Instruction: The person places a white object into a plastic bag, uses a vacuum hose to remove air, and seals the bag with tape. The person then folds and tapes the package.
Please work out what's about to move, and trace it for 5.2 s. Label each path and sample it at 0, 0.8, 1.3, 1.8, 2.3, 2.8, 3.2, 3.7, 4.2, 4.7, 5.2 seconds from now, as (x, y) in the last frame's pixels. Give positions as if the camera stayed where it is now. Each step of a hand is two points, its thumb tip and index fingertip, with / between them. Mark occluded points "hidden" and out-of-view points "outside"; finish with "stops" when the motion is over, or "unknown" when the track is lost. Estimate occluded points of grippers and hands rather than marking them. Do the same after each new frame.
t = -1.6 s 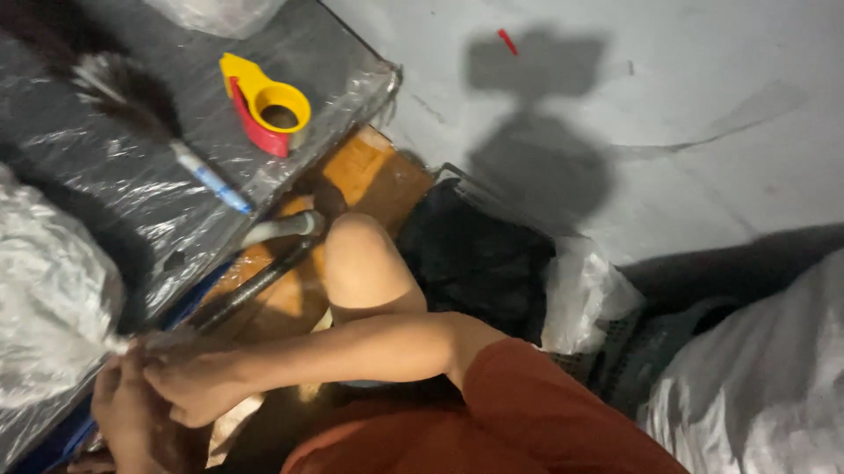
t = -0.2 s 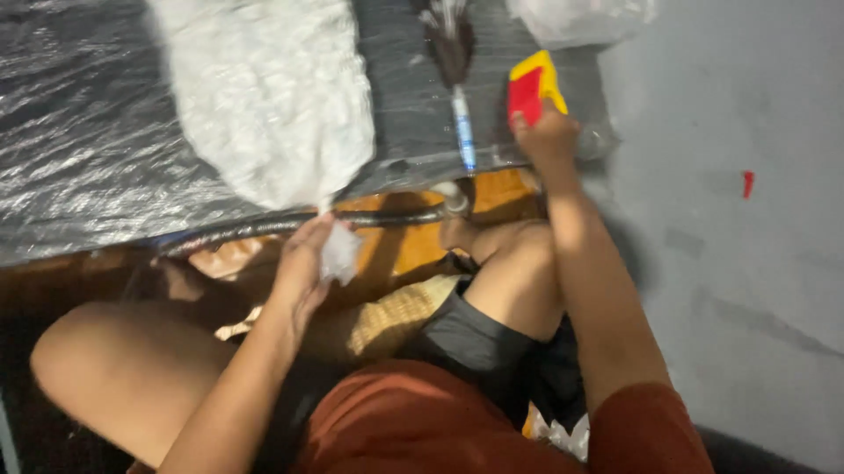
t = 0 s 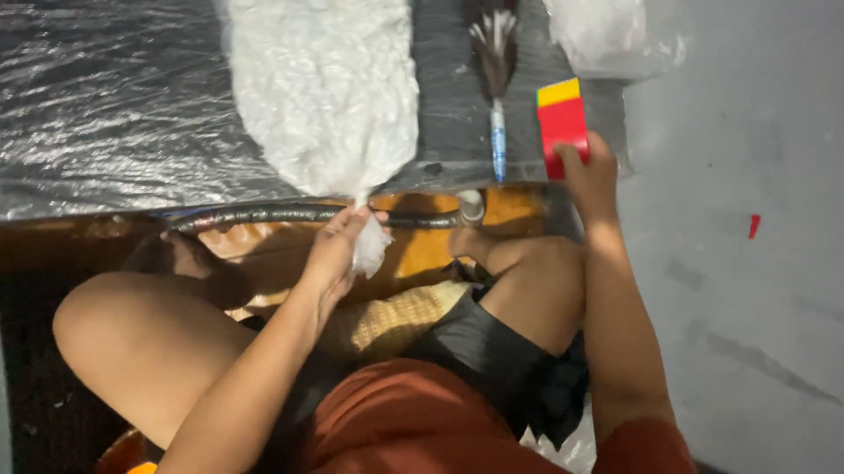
plastic bag with white contents: (327, 95) (327, 113) (320, 115) (326, 115) (329, 115) (323, 117) (323, 116) (328, 117) (325, 119) stops
red and yellow tape dispenser: (563, 126) (435, 228) (407, 224) (406, 222) (411, 220) (393, 224) (400, 222) (399, 221) (412, 219) (423, 218) (474, 226)
left hand: (366, 207)/(375, 204) (349, 210)/(373, 210) (329, 204)/(356, 207) (343, 206)/(361, 197) (344, 203)/(365, 201) (318, 196)/(353, 203) (338, 203)/(355, 202) (350, 206)/(370, 204) (346, 203)/(365, 220) (346, 199)/(360, 220) (343, 194)/(358, 214)
right hand: (557, 146)/(566, 146) (472, 243)/(464, 232) (436, 232)/(433, 230) (434, 227)/(432, 226) (442, 225)/(433, 223) (422, 230)/(420, 228) (429, 224)/(425, 224) (427, 221)/(420, 214) (435, 223)/(431, 212) (441, 226)/(451, 221) (489, 234)/(500, 224)

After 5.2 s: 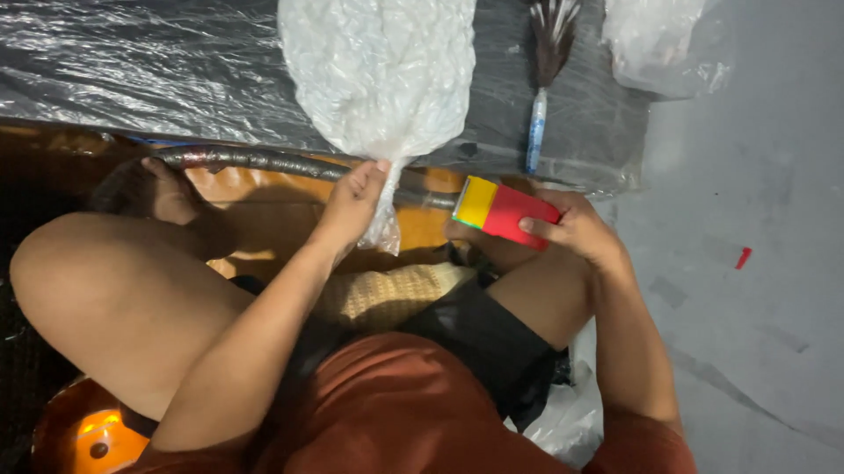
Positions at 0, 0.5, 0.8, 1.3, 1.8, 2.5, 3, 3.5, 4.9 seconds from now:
red and yellow tape dispenser: (505, 213) (526, 230) (522, 230) (462, 237) (595, 173) (592, 138) stops
strip of clear tape: (422, 191) (433, 198) (432, 195) (409, 197) (397, 189) (398, 194) (396, 193) (400, 190) (338, 197)
left hand: (386, 157)/(397, 182) (383, 157)/(394, 179) (382, 151)/(394, 178) (376, 159)/(385, 186) (371, 152)/(382, 179) (375, 150)/(389, 177) (370, 160)/(387, 173) (370, 172)/(382, 180) (374, 188)/(400, 199)
right hand: (518, 224)/(528, 215) (542, 244)/(557, 240) (534, 246)/(549, 240) (463, 253)/(486, 249) (588, 189)/(599, 201) (531, 157)/(540, 141) (416, 203)/(410, 195) (422, 188)/(420, 180) (334, 203)/(298, 185)

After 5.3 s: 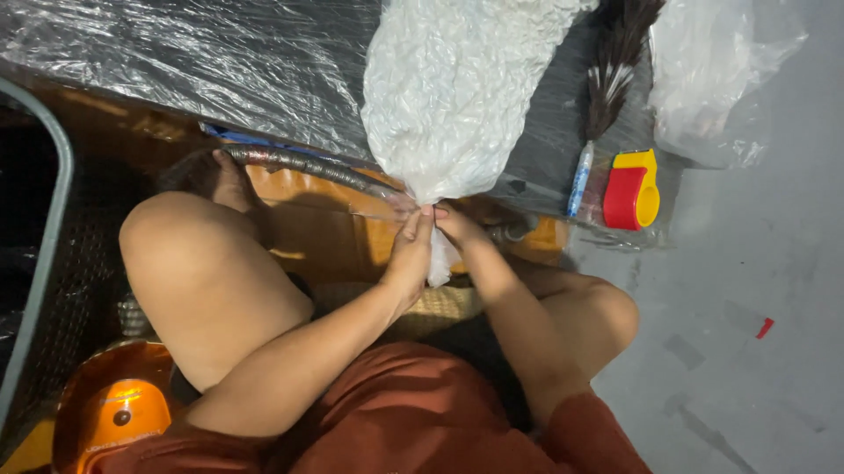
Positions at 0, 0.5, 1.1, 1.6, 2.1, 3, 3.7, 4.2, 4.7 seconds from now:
plastic bag with white contents: (456, 92) (463, 93) (460, 95) (464, 105) (462, 110) stops
strip of clear tape: (401, 207) hidden hidden (482, 221) (476, 228) stops
left hand: (434, 208)/(451, 213) (436, 213)/(449, 212) (451, 221)/(456, 205) (466, 229)/(465, 228) (462, 232)/(457, 237) stops
right hand: (408, 215)/(413, 214) (376, 232)/(387, 181) (466, 227)/(467, 223) (505, 212)/(507, 208) (495, 230)/(490, 218) (503, 232)/(501, 224) (500, 231)/(497, 225) (505, 231)/(514, 228) (503, 234)/(496, 222)

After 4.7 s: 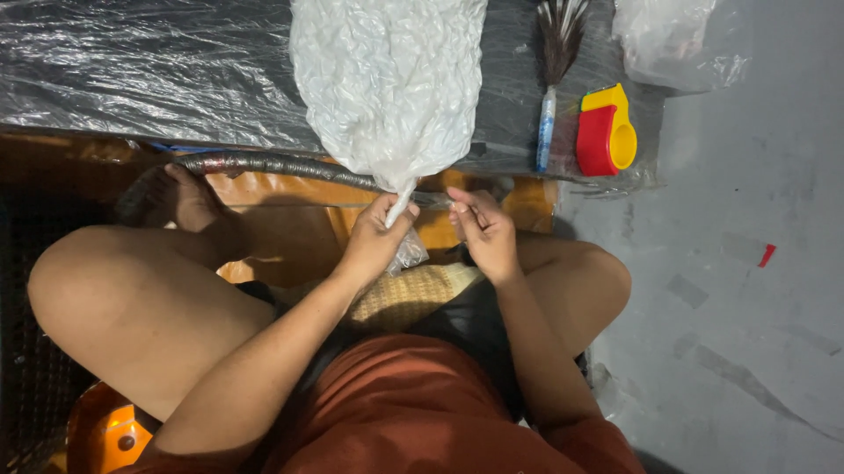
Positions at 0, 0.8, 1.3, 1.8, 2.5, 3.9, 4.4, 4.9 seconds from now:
plastic bag with white contents: (389, 84) (390, 86) (391, 87) (391, 90) (388, 80) (483, 30) (482, 14) (460, 9)
left hand: (417, 213)/(414, 217) (417, 211)/(416, 215) (421, 204)/(421, 212) (397, 198)/(418, 215) (403, 201)/(421, 198) (473, 216)/(460, 182) (512, 166)/(496, 65) (480, 165)/(457, 91)
right hand: (462, 205)/(453, 193) (454, 209)/(437, 196) (451, 199)/(448, 223) (398, 210)/(399, 210) (352, 190)/(346, 193) (536, 189)/(525, 180) (556, 113)/(541, 105) (500, 167)/(534, 116)

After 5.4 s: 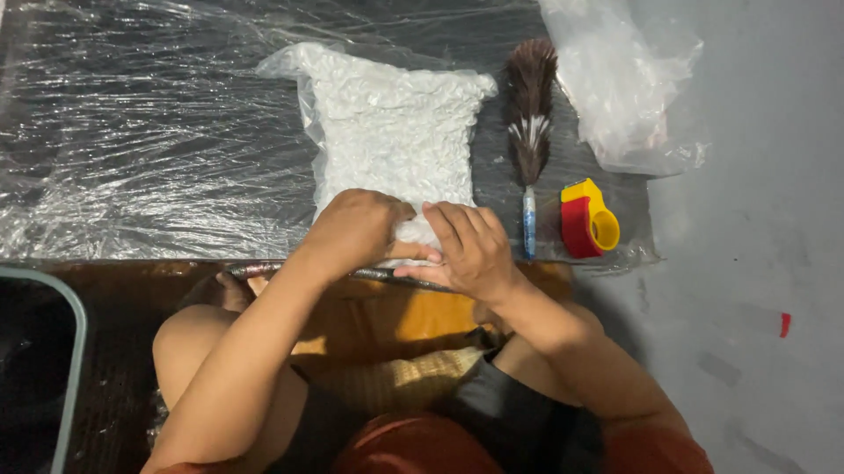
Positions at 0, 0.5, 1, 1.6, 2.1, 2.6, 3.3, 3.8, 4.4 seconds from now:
plastic bag with white contents: (394, 155) (394, 155) (398, 157) (395, 159) (396, 153) (392, 144) (394, 127) (397, 123) (393, 119)
left hand: (418, 253)/(407, 224) (431, 241)/(401, 231) (406, 262)/(413, 227) (412, 270)/(412, 211) (408, 263)/(403, 208) (412, 245)/(402, 195) (431, 182)/(399, 159) (431, 183)/(403, 135) (407, 115)/(397, 130)
right hand: (395, 272)/(424, 208) (397, 268)/(417, 232) (402, 265)/(414, 236) (413, 239)/(417, 222) (420, 238)/(421, 202) (407, 259)/(418, 179) (419, 209)/(414, 155) (421, 183)/(415, 147) (409, 150)/(424, 108)

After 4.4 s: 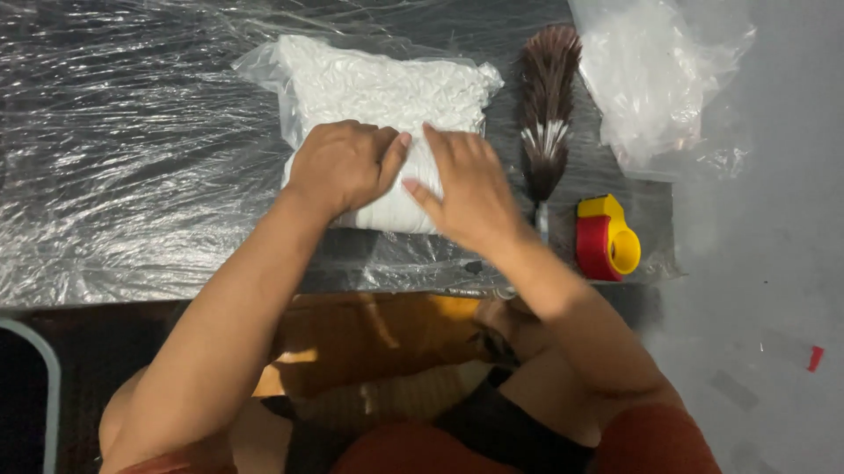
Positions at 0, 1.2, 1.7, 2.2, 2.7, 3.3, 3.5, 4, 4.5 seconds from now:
plastic bag with white contents: (386, 142) (397, 107) (402, 80) (401, 91) (389, 140) (402, 157) (402, 156) (391, 162) (393, 180)
left hand: (402, 139)/(391, 149) (395, 19)/(379, 38) (383, 5)/(370, 26) (379, 11)/(370, 31) (387, 146)/(377, 128) (414, 156)/(408, 70) (413, 143)/(398, 84) (418, 144)/(400, 110) (411, 251)/(395, 136)
right hand: (405, 182)/(423, 129) (403, 41)/(432, 72) outside/(415, 12) (394, 6)/(421, 36) (411, 156)/(429, 123) (419, 203)/(436, 156) (420, 202)/(437, 149) (412, 202)/(438, 151) (412, 219)/(435, 169)

